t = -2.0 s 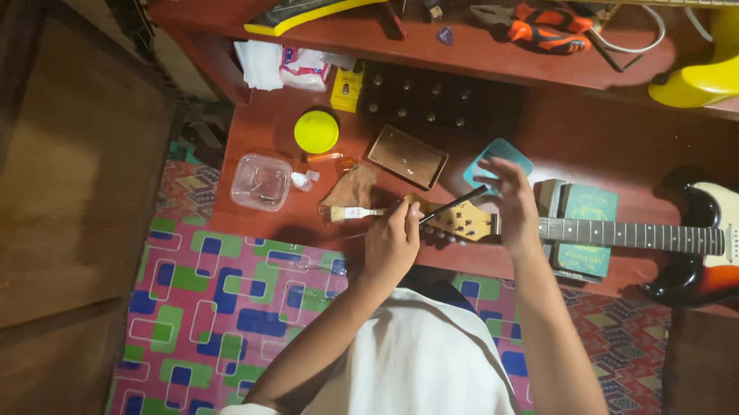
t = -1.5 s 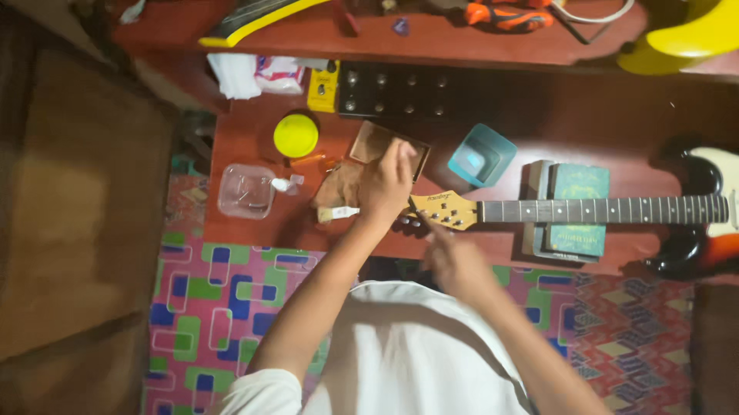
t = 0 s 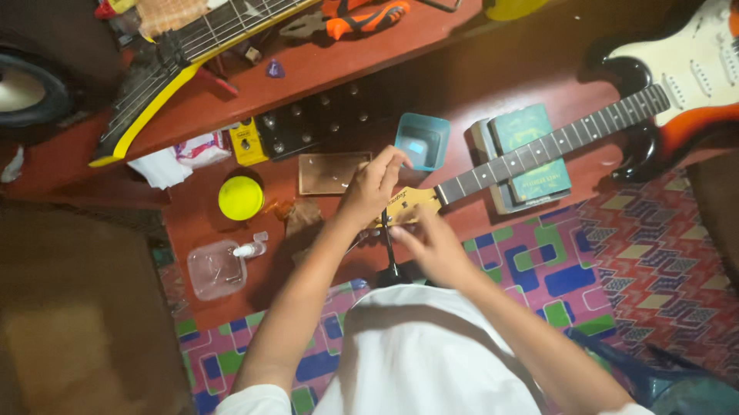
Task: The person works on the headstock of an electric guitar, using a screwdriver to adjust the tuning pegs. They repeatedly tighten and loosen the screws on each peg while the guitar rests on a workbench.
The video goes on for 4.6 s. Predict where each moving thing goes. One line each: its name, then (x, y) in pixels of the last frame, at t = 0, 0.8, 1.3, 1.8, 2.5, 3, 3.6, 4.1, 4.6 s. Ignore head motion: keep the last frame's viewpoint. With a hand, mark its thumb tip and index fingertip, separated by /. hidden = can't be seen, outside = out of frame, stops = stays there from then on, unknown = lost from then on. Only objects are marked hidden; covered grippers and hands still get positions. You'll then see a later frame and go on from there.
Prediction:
black Y-shaped socket wrench: (388, 242) (356, 211) (389, 228) (303, 249) (320, 256) (356, 247) (354, 276) (346, 287) (333, 299)
left hand: (398, 158)/(409, 167) (335, 225)/(337, 227) (404, 156)/(406, 156) (281, 158)/(298, 150) (288, 192)/(301, 184) (311, 189)/(326, 182) (298, 228)/(313, 219) (294, 243)/(310, 235) (293, 245)/(311, 242)
right hand: (390, 230)/(396, 218) (339, 175)/(366, 184) (389, 256)/(393, 236) (376, 231)/(373, 218) (438, 168)/(438, 168) (426, 159)/(433, 159) (424, 165)/(416, 164) (412, 157)/(407, 148) (363, 231)/(361, 227)

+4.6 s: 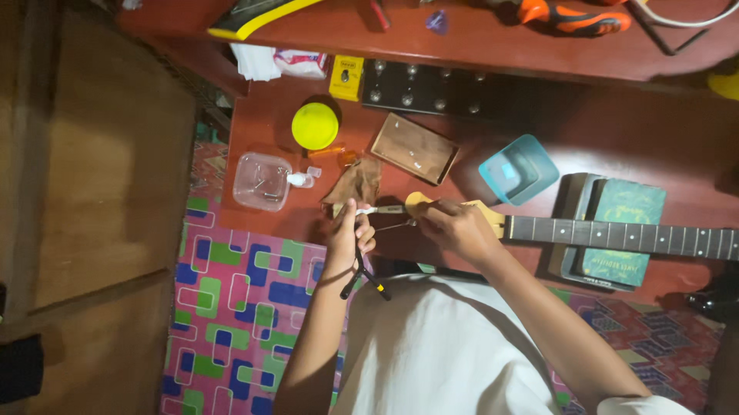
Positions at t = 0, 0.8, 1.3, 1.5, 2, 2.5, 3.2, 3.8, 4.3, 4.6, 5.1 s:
black Y-shaped socket wrench: (361, 269) (354, 270) (356, 263) (355, 257) (352, 246) (354, 249) (363, 269) (388, 308) (382, 322) (375, 321) (364, 283)
left hand: (350, 200)/(367, 206) (346, 203)/(363, 210) (352, 195)/(369, 203) (355, 188)/(373, 196) (363, 178)/(378, 187) (367, 183)/(382, 194) (356, 197)/(372, 204) (360, 238)/(377, 240) (351, 250)/(370, 252) (343, 250)/(364, 251) (349, 204)/(371, 208)
right hand: (424, 224)/(425, 219) (416, 224)/(421, 212) (411, 216)/(420, 212) (410, 211)/(418, 207) (422, 224)/(429, 220) (401, 212)/(425, 208) (413, 219)/(414, 210) (420, 216)/(426, 212) (423, 215)/(428, 216) (420, 225)/(426, 216) (430, 226)/(429, 218)

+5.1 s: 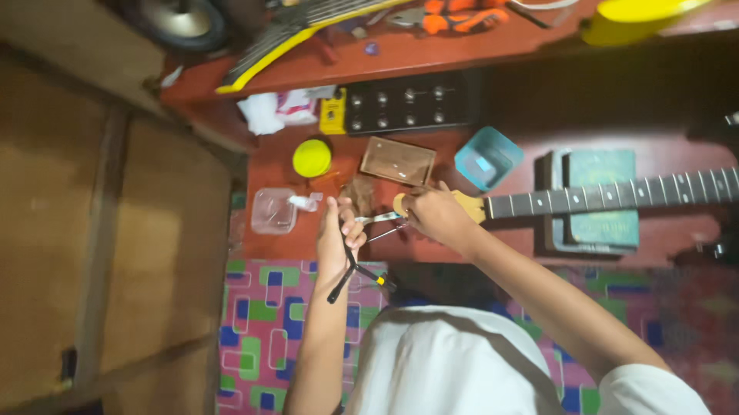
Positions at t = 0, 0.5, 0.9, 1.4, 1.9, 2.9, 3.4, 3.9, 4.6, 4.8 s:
black Y-shaped socket wrench: (353, 266) (357, 221) (354, 206) (391, 196) (391, 204) (403, 205) (414, 178) (388, 194) (388, 229) (386, 189)
left hand: (330, 199)/(350, 201) (330, 160)/(347, 161) (315, 147)/(334, 146) (333, 151)/(350, 152) (356, 146)/(368, 150) (386, 146)/(391, 166) (405, 156)/(393, 136) (353, 173)/(363, 189) (424, 151)/(431, 141) (377, 202)/(372, 197)
right hand: (410, 216)/(409, 210) (395, 221)/(402, 198) (403, 215)/(406, 206) (380, 207)/(380, 202) (401, 212)/(406, 210) (427, 231)/(435, 231) (392, 189)/(416, 165) (411, 170)/(429, 191) (389, 203)/(406, 182) (373, 174)/(424, 150)

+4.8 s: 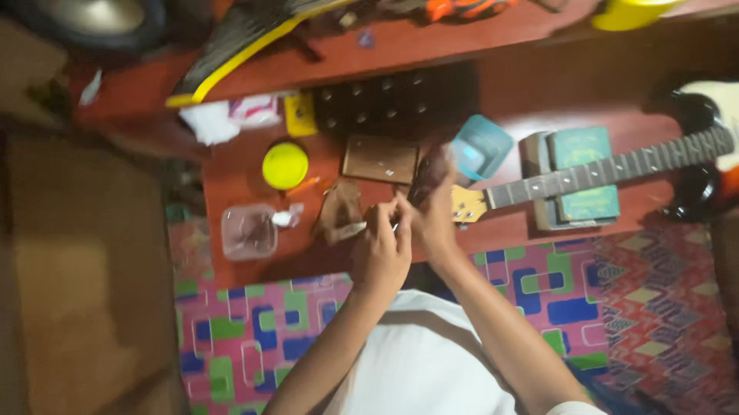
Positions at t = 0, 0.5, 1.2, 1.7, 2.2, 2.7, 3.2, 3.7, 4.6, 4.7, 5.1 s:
black Y-shaped socket wrench: (411, 198) (427, 198) (352, 210) (361, 207) (376, 177) (382, 169) stops
sunburst electric guitar: (641, 163) (641, 163) (641, 163) (641, 163) (641, 163) (641, 163) (641, 163) (659, 162) outside outside (719, 179)
left hand: (407, 216)/(396, 209) (397, 149)/(404, 162) (327, 118)/(348, 130) (308, 144)/(330, 150) (371, 168)/(367, 170) (379, 165)/(371, 154) (481, 176)/(476, 161) (654, 181)/(658, 151) (710, 214)/(699, 183) (723, 208)/(704, 183) (688, 208)/(655, 186)
right hand: (395, 183)/(448, 150) (451, 191)/(456, 204) (410, 223)/(414, 211) (364, 246)/(357, 203) (363, 186)/(366, 183) (393, 235)/(387, 223) (673, 245)/(692, 200) (689, 231)/(687, 203) outside outside outside

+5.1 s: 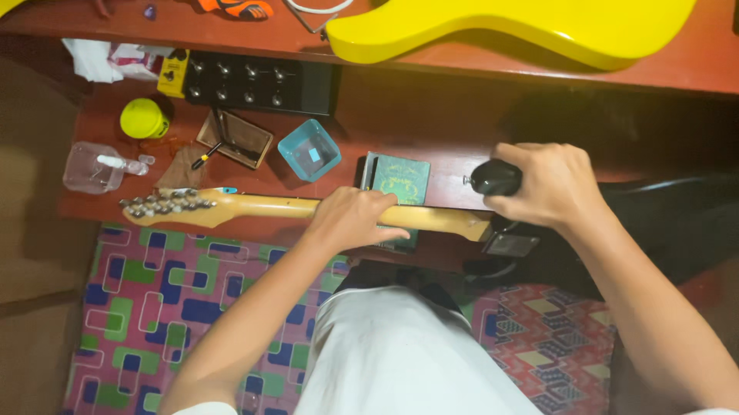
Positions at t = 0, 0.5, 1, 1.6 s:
sunburst electric guitar: (445, 220) (437, 209) (437, 205) (403, 202)
left hand: (402, 237)/(387, 211) (393, 225)/(379, 197) (394, 218)/(385, 189) (178, 243)/(186, 243)
right hand: (490, 197)/(501, 164) (453, 161)/(453, 141) (449, 159)/(452, 138) (379, 196)/(378, 181)

